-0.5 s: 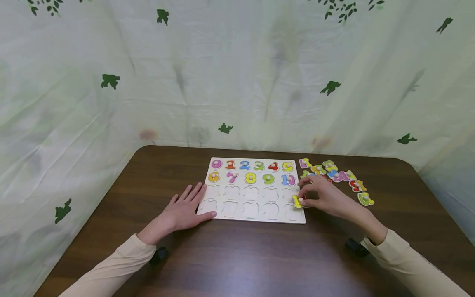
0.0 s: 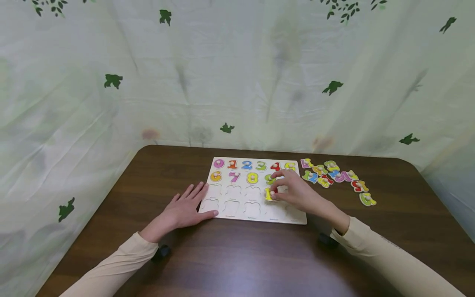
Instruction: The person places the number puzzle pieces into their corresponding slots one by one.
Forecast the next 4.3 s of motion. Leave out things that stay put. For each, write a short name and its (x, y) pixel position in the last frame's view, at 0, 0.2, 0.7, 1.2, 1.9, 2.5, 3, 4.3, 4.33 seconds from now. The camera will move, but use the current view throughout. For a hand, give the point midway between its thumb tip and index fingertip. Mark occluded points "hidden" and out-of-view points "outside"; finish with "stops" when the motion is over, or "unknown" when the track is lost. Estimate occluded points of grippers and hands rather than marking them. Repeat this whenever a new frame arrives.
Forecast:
yellow and red number 11 puzzle piece: (272, 195) (260, 193) (230, 190) (214, 190) stops
right hand: (264, 196) (253, 194) (223, 190) (208, 190) (215, 185) (238, 179) (276, 176) (298, 172) (296, 173)

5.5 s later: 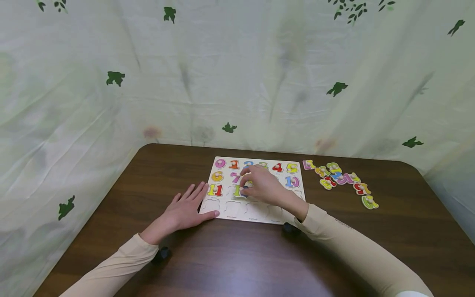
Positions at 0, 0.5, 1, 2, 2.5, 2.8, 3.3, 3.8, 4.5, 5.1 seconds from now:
yellow and green number 13 puzzle piece: (334, 167) (334, 167) (334, 167) (334, 167) (334, 167) (334, 167) (334, 167) (334, 165) (319, 172) (284, 188)
right hand: (235, 191) (227, 191) (237, 184) (294, 181) (321, 169) (329, 164) (326, 166) (327, 165) (313, 174) (278, 190)

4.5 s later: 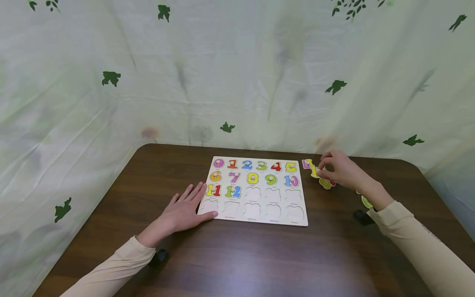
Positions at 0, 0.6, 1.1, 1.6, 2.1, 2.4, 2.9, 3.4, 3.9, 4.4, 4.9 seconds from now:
yellow and green number 13 puzzle piece: (318, 172) (283, 188) (258, 192) (252, 193) stops
right hand: (311, 174) (277, 190) (252, 194) (246, 193) (262, 187) (277, 182) (314, 178) (341, 179) (339, 172) (345, 173) (345, 175)

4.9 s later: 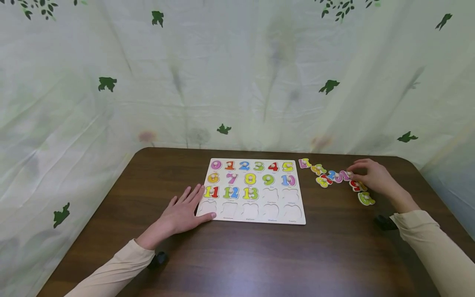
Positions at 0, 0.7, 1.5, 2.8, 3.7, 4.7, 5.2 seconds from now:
pink and yellow number 14 puzzle piece: (347, 176) (335, 175) (289, 189) (270, 193) stops
right hand: (341, 174) (329, 174) (282, 191) (278, 188) (341, 187) (348, 185) (348, 184)

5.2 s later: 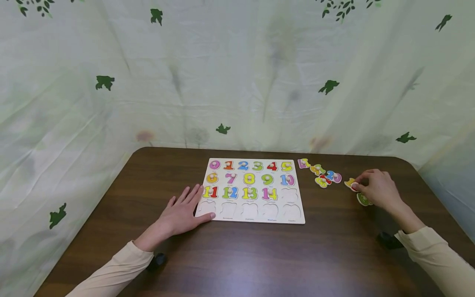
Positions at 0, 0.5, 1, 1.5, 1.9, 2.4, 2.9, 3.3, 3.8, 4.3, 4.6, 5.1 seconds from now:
orange and red number 15 puzzle piece: (353, 185) (341, 184) (313, 186) (292, 193) stops
green and orange number 16 puzzle piece: (318, 170) (318, 170) (318, 170) (318, 170) (318, 170) (318, 170) (318, 170) (318, 170) (318, 170) (314, 168) (315, 167) (302, 176)
right hand: (346, 184) (335, 182) (307, 187) (287, 193) (282, 195) (296, 193) (315, 188) (321, 178) (313, 171) (309, 169) (310, 168) (296, 177)

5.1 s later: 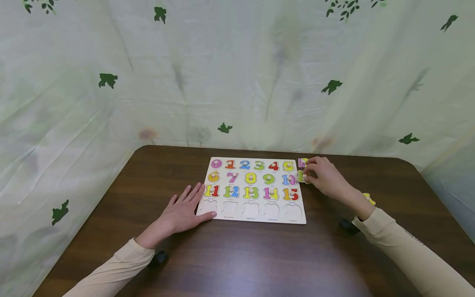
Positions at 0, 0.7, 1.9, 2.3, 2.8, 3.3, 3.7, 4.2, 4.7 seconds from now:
green and orange number 16 puzzle piece: (304, 177) (260, 192) (207, 207) stops
right hand: (297, 177) (254, 192) (201, 207) (206, 201) (232, 189) (267, 181) (291, 167) (297, 162) (298, 163)

